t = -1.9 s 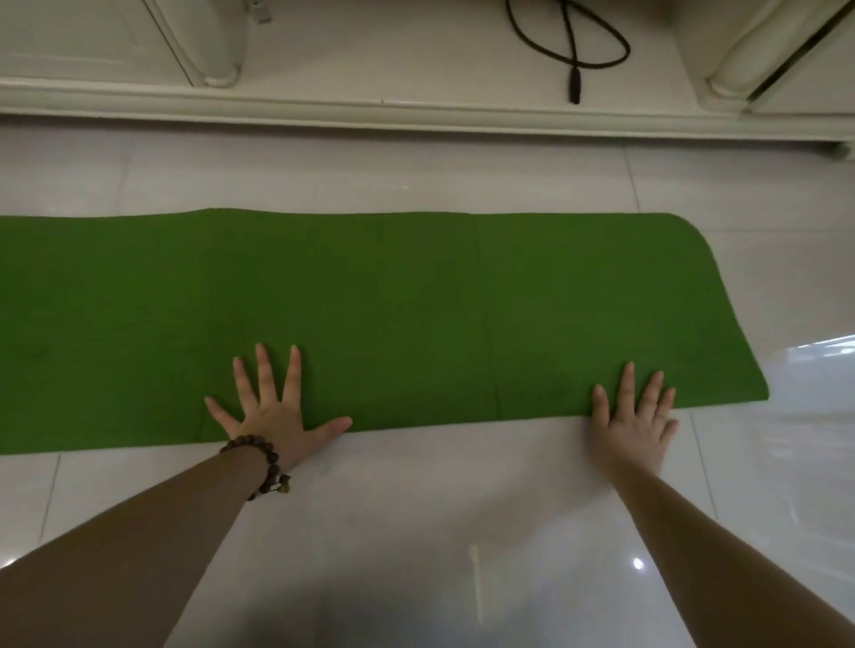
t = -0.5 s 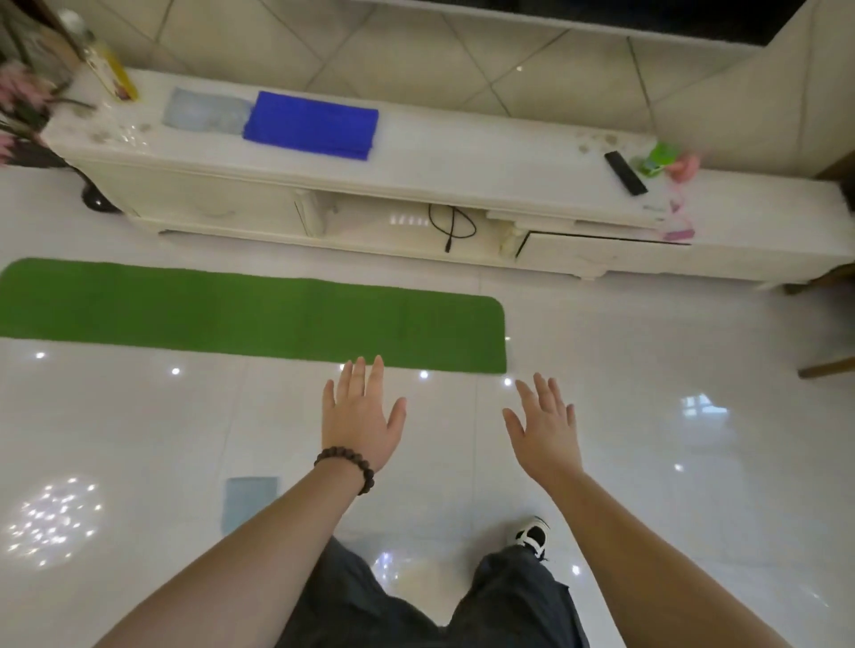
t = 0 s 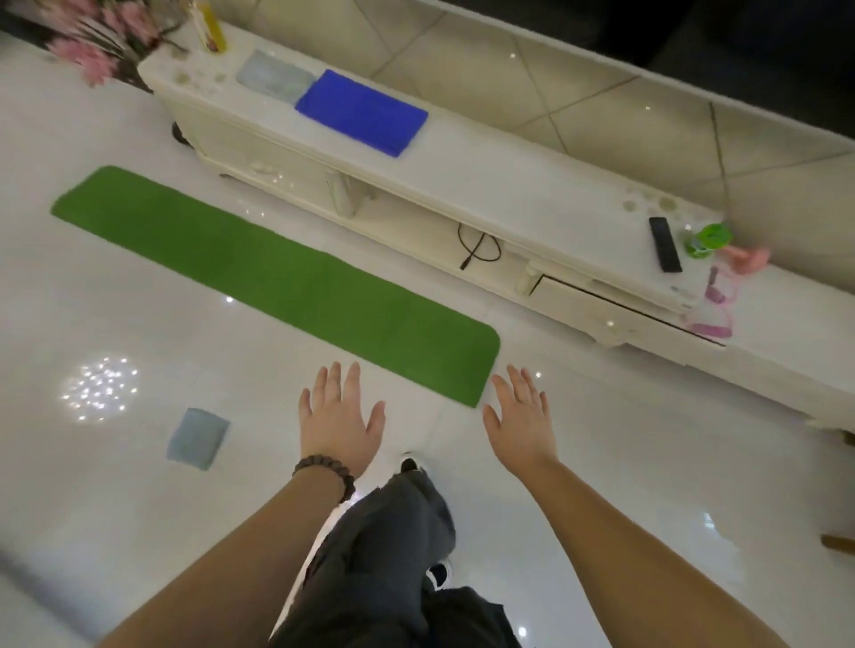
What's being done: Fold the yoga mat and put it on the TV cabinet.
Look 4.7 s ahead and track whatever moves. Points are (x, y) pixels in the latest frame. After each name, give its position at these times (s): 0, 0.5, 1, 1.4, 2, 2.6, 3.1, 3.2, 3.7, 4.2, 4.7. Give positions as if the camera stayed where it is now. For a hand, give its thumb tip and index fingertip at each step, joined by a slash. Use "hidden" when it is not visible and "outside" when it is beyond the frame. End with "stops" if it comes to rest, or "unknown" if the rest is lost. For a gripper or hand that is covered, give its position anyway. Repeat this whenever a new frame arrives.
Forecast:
green yoga mat: (267, 274) (267, 274) (267, 274) (267, 274) (267, 274) (335, 305) (332, 288) (341, 298) (348, 317) stops
left hand: (377, 396)/(350, 358) (418, 319)/(384, 306) (437, 341)/(406, 343) (443, 374)/(422, 371) (432, 385)/(420, 368) (403, 360)/(400, 355) (381, 357)/(384, 363) (383, 362)/(390, 369) (405, 357)/(383, 354) (418, 362)/(401, 357) (410, 364)/(389, 363)
right hand: (490, 401)/(496, 370) (508, 290)/(495, 272) (492, 263)/(477, 254) (468, 310)/(454, 304) (445, 323)/(430, 317) (448, 308)/(432, 294) (420, 293)/(418, 287) (424, 296)/(422, 290) (419, 314)/(413, 293) (431, 365)/(417, 354) (362, 352)/(347, 342)

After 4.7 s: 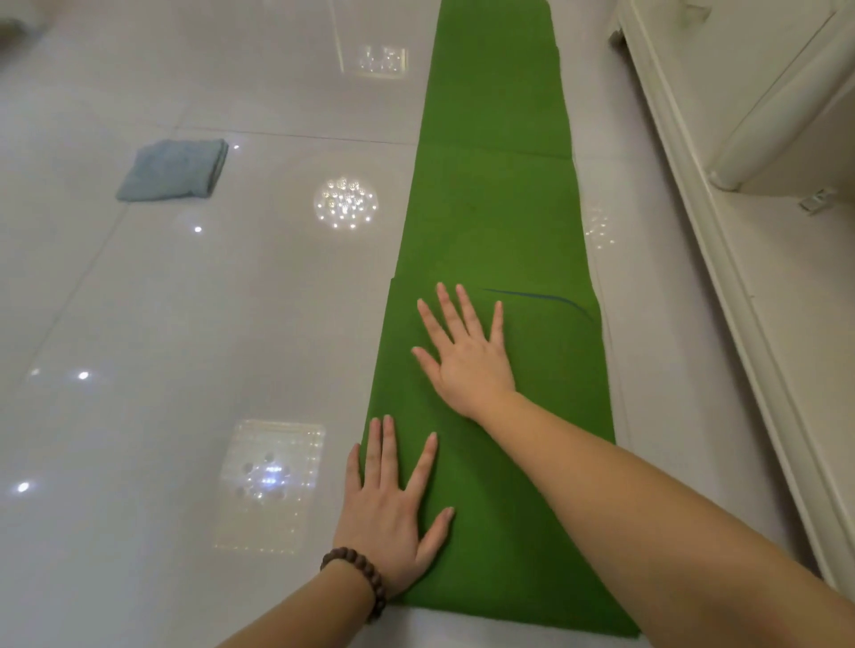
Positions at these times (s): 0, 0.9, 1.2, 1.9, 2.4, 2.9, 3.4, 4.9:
green yoga mat: (492, 287) (492, 287) (490, 337) (492, 381) (508, 402) (521, 391) (591, 365) (587, 428)
left hand: (449, 499)/(426, 434) (434, 391)/(410, 339) (412, 465)/(398, 398) (417, 412)/(378, 353) (386, 449)/(376, 343) (335, 386)/(307, 314) (140, 452)/(108, 210) (375, 414)/(289, 290)
right hand: (420, 349)/(428, 305) (538, 408)/(569, 357) (550, 475)/(574, 412) (563, 448)/(628, 368) (657, 496)/(686, 361) (758, 428)/(819, 348) unknown

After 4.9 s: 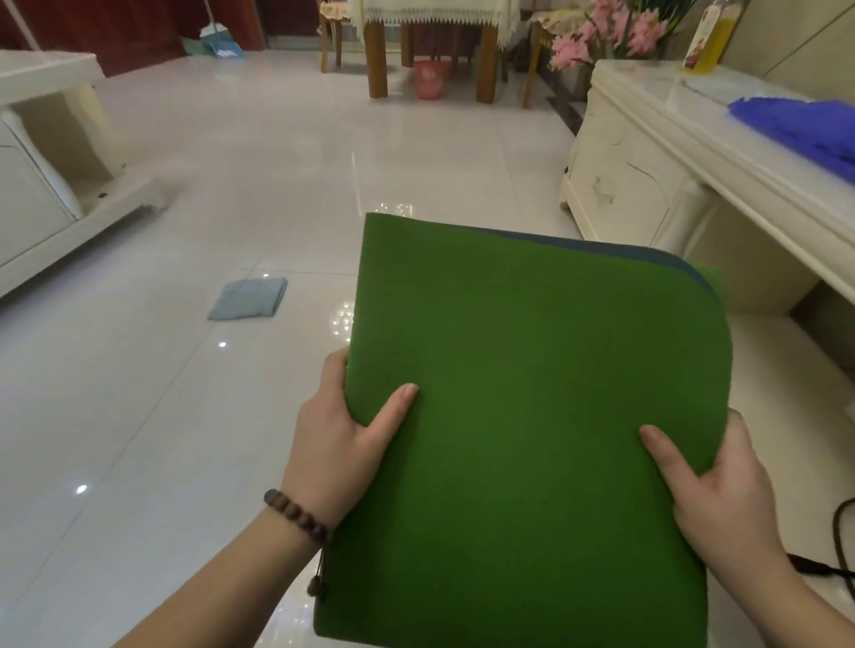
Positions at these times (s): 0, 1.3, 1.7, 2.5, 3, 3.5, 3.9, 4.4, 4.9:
green yoga mat: (528, 441) (485, 525) (487, 515) (503, 427) (507, 375) (488, 401) (513, 409) (463, 456) (460, 464)
left hand: (410, 392)/(375, 348) (430, 561)/(383, 489) (440, 446)/(389, 412) (440, 353)/(393, 268) (422, 394)/(398, 333) (486, 413)/(488, 376) (448, 424)/(437, 371) (438, 448)/(431, 352) (425, 435)/(416, 383)
right hand: (643, 426)/(672, 402) (558, 586)/(572, 570) (519, 461)/(577, 429) (614, 362)/(614, 298) (590, 399)/(599, 353) (578, 441)/(605, 342) (579, 390)/(576, 295) (443, 451)/(447, 374) (501, 455)/(499, 364)

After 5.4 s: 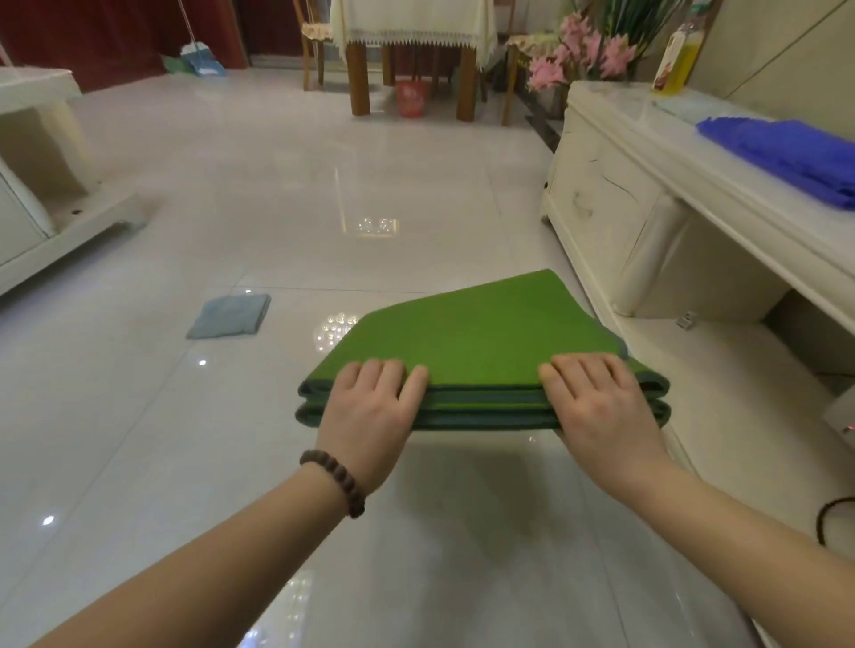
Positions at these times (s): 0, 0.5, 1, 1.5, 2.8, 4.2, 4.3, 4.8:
green yoga mat: (481, 354) (476, 485) (481, 493) (481, 493) (481, 493) (481, 495) (484, 501) (501, 526)
left hand: (400, 405)/(409, 374) (443, 596)/(432, 532) (442, 469)/(420, 422) (445, 468)/(419, 422) (456, 420)/(439, 385) (411, 487)/(361, 439) (414, 493)/(365, 443) (319, 517)/(248, 391)
right hand: (562, 397)/(552, 364) outside/(559, 574) (480, 509)/(498, 488) (436, 416)/(440, 385) (515, 414)/(528, 386) (535, 479)/(554, 433) (538, 487)/(561, 438) (654, 505)/(687, 396)

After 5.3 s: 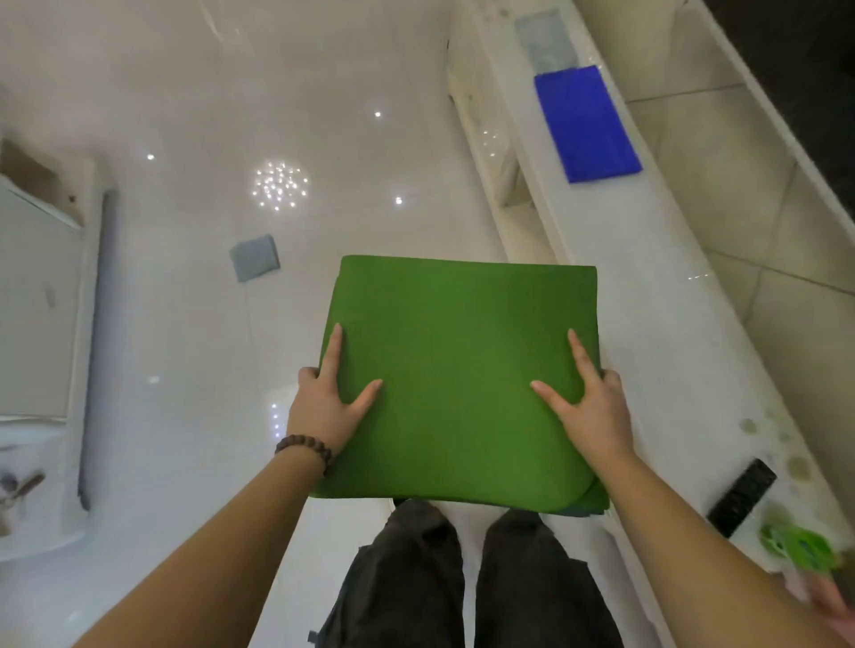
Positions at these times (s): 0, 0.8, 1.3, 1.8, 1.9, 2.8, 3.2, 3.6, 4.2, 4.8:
green yoga mat: (464, 381) outside outside outside outside outside outside outside outside outside
left hand: (380, 378)/(333, 323) outside outside outside outside outside outside outside outside outside
right hand: (533, 381)/(573, 327) outside outside outside outside outside outside outside outside outside

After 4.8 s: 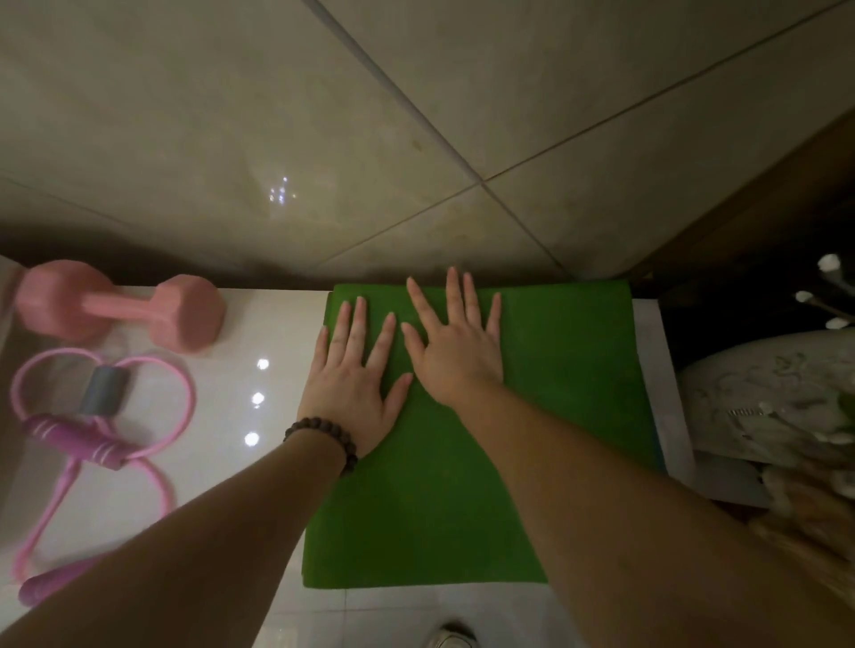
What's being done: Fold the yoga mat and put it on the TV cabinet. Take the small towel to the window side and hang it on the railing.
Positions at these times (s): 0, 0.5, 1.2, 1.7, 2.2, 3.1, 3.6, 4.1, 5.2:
left hand: (409, 372)/(388, 313) (411, 369)/(386, 312) (403, 478)/(377, 411) (407, 476)/(380, 407) (311, 553)/(258, 430) unknown
right hand: (403, 323)/(411, 278) (548, 326)/(572, 285) (564, 404)/(606, 355) (557, 471)/(601, 420) (566, 494)/(604, 407) unknown

